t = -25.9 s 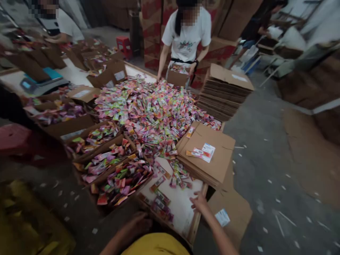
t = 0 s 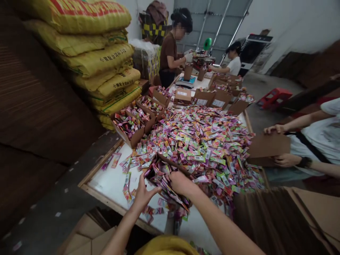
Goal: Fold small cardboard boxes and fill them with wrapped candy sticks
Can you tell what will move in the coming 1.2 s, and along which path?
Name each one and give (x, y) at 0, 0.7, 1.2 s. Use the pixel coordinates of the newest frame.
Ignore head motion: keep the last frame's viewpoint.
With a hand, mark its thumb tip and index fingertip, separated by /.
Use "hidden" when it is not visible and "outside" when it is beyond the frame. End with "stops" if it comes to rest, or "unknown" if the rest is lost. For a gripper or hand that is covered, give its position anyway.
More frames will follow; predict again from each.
small brown cardboard box: (168, 184) (170, 185) (174, 178)
left hand: (158, 186)/(146, 171) (157, 186)/(146, 171) (165, 180)/(150, 165)

